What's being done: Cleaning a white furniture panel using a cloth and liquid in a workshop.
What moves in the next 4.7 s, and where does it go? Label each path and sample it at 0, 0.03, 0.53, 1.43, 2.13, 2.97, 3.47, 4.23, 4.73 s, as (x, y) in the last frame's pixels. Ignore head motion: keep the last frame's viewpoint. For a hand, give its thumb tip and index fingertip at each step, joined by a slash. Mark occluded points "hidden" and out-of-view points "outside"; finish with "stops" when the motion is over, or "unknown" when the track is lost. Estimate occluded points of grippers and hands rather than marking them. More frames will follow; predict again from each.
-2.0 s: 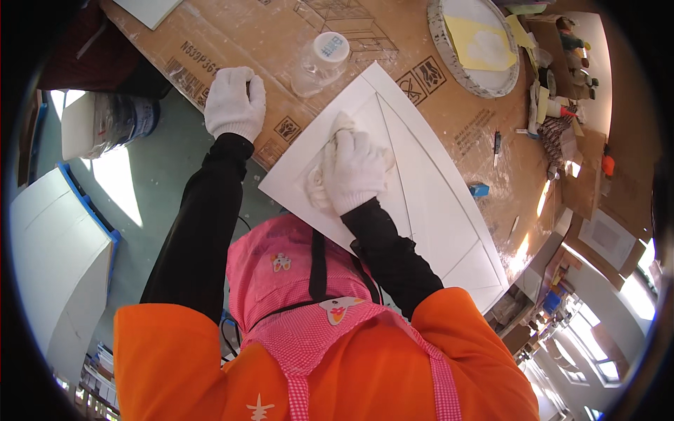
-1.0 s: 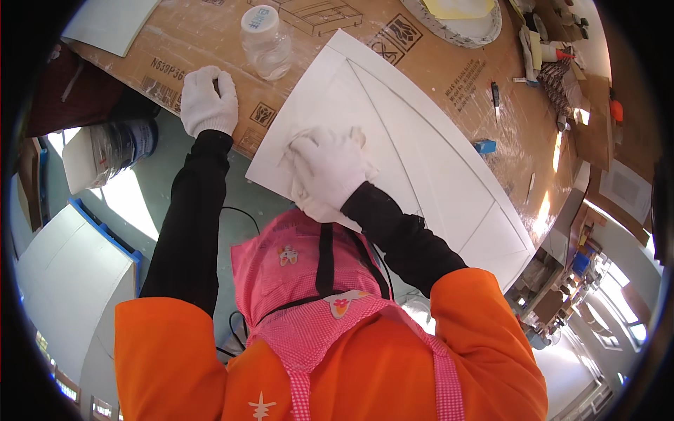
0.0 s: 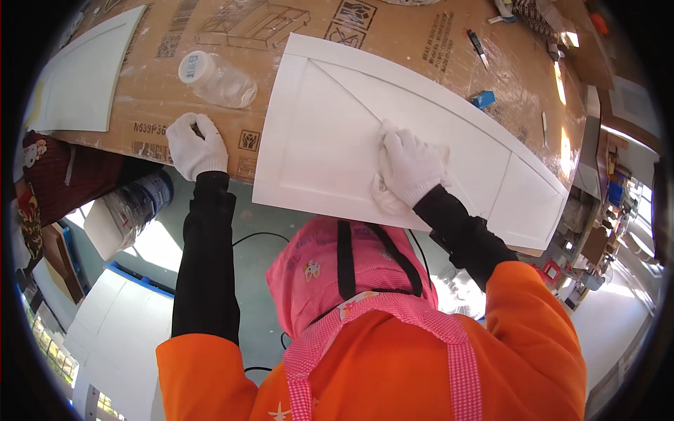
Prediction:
white cleaning cloth: (400, 181) (394, 168) (430, 191) (444, 189) (444, 189) (444, 189) (444, 189) (417, 182) (356, 112)
black-handled scraper knife: (477, 47) (477, 47) (477, 47) (465, 71) (313, 96) (305, 122) (307, 156) (457, 13) (457, 13)
left hand: (202, 116)/(198, 119) (203, 115)/(199, 118) (208, 110)/(204, 112) (203, 118)/(193, 122) (207, 115)/(201, 117) (207, 116)/(202, 118) (206, 118)/(200, 119) (259, 143)/(246, 130) (262, 150)/(258, 115)
right hand: (380, 149)/(385, 137) (377, 146)/(381, 134) (421, 176)/(424, 166) (468, 50)/(458, 53) (318, 98)/(309, 84) (315, 115)/(303, 104) (318, 146)/(305, 137) (414, 188)/(429, 157) (366, 118)/(366, 83)

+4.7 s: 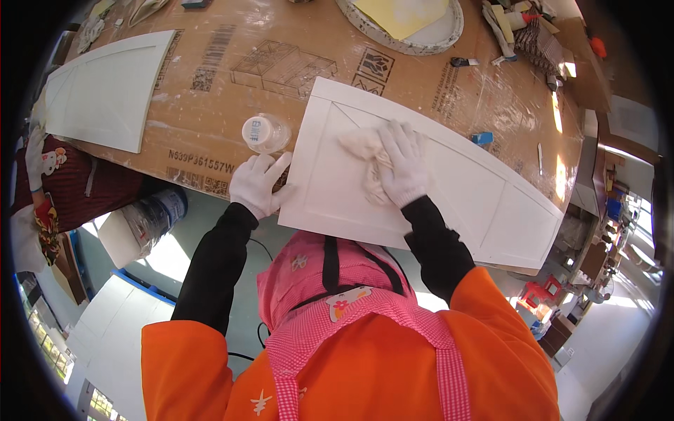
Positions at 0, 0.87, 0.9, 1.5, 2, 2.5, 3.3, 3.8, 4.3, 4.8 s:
white cleaning cloth: (375, 160) (423, 182) (403, 167) (461, 237) (474, 250) (362, 126) (355, 137) (359, 134) (337, 122) (469, 250)
white arched furniture panel: (421, 181) (421, 181) (421, 181) (421, 181) (421, 181) (421, 181) (421, 181) (421, 181) (434, 177) (440, 192)
left hand: (291, 186)/(288, 155) (290, 186)/(290, 155) (289, 186)/(289, 155) (281, 183)/(281, 151) (285, 179)/(283, 148) (287, 176)/(286, 144) (296, 178)/(291, 145) (291, 174)/(287, 142) (288, 171)/(287, 138) (304, 190)/(292, 143)
right hand: (381, 161)/(382, 130) (420, 179)/(436, 157) (397, 162)/(415, 137) (469, 227)/(485, 221) (473, 245)/(488, 231) (334, 122)/(336, 84) (350, 131)/(350, 98) (353, 121)/(354, 87) (339, 89)/(335, 61) (469, 239)/(490, 223)

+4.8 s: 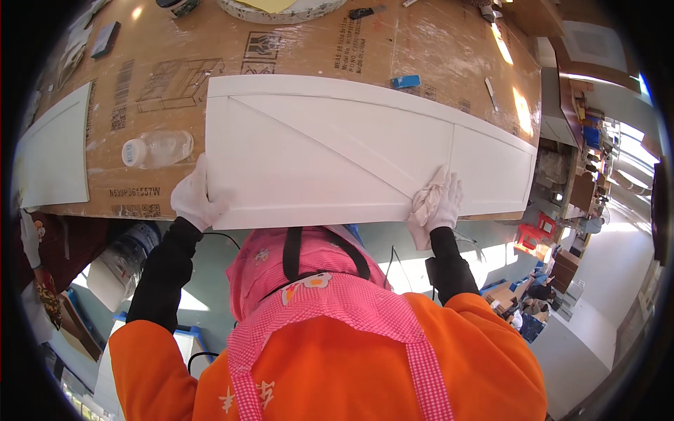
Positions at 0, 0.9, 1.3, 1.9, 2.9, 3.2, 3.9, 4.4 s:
white cleaning cloth: (428, 206) (398, 208) (256, 142) (276, 118) (294, 176) (274, 149) (319, 212) (276, 206)
left hand: (228, 192)/(205, 151) (237, 165)/(224, 131) (235, 164)/(224, 134) (237, 164)/(227, 138) (228, 160)/(219, 140) (221, 154)/(209, 132) (228, 150)/(219, 135) (225, 147)/(218, 134)
right hand: (427, 194)/(446, 172) (394, 191)/(420, 167) (242, 128)/(234, 97) (263, 92)/(277, 58) (277, 196)/(246, 177) (237, 168)/(224, 134) (299, 242)/(274, 228) (227, 225)/(221, 204)

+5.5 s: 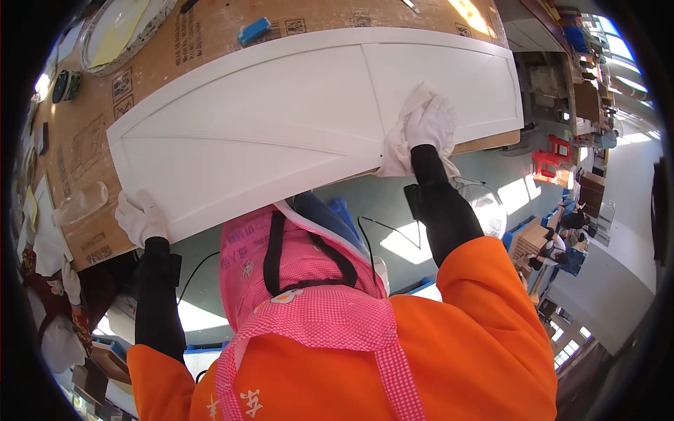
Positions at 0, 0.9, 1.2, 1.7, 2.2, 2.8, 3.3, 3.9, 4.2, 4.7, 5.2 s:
white cleaning cloth: (409, 135) (322, 106) (350, 100) (206, 91) (335, 113) (352, 95) (344, 92) (363, 115) (447, 80) (447, 102) (422, 137)
white arched furniture panel: (316, 116) (295, 121) (280, 119) (297, 113) (295, 120) (306, 121) (326, 133) (335, 136) (335, 136) (330, 135) (328, 133)
left hand: (140, 192)/(121, 193) (142, 202)/(126, 203) (144, 204)/(127, 204) (145, 206)/(127, 206) (144, 204)/(127, 203) (140, 212)/(124, 212) (138, 215)/(123, 215) (134, 210)/(128, 210) (133, 208)/(120, 211) stops
right hand: (413, 106)/(433, 92) (301, 76)/(288, 47) (340, 66)/(348, 34) (170, 135)/(151, 119) (328, 96)/(332, 63) (352, 64)/(354, 36) (343, 76)/(342, 45) (360, 106)/(363, 74) (466, 57)/(480, 49) (452, 74)/(461, 61) (436, 118)/(452, 102)

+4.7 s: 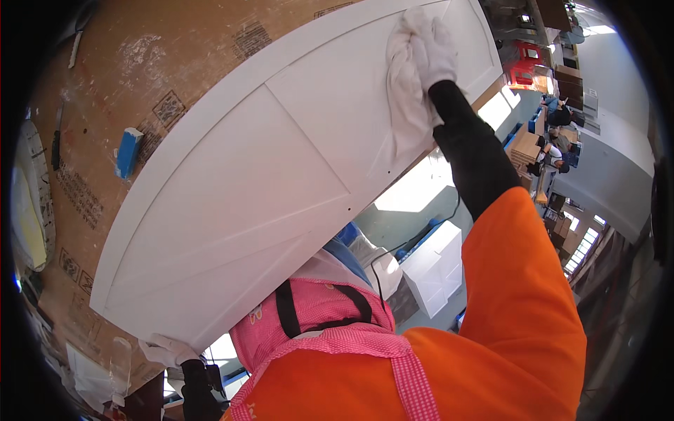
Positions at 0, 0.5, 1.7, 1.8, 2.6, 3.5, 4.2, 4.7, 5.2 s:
white cleaning cloth: (406, 84) (388, 137) (423, 126) (429, 121) (467, 66) (474, 74) (467, 67) (447, 26) (468, 82)
white arched furniture panel: (284, 168) (280, 166) (384, 70) stops
left hand: (150, 332)/(141, 335) (148, 334)/(141, 337) (274, 72)/(232, 55) (272, 73)/(229, 56) (276, 78)/(244, 54) (275, 71)/(239, 53) (273, 71)/(238, 52) (271, 79)/(241, 54) (279, 77)/(246, 51)
right hand: (404, 46)/(411, 23) (398, 107)/(413, 80) (411, 114)/(407, 81) (416, 105)/(413, 72) (463, 42)/(467, 22) (465, 53)/(463, 31) (471, 40)/(483, 28) outside (476, 51)/(479, 38)

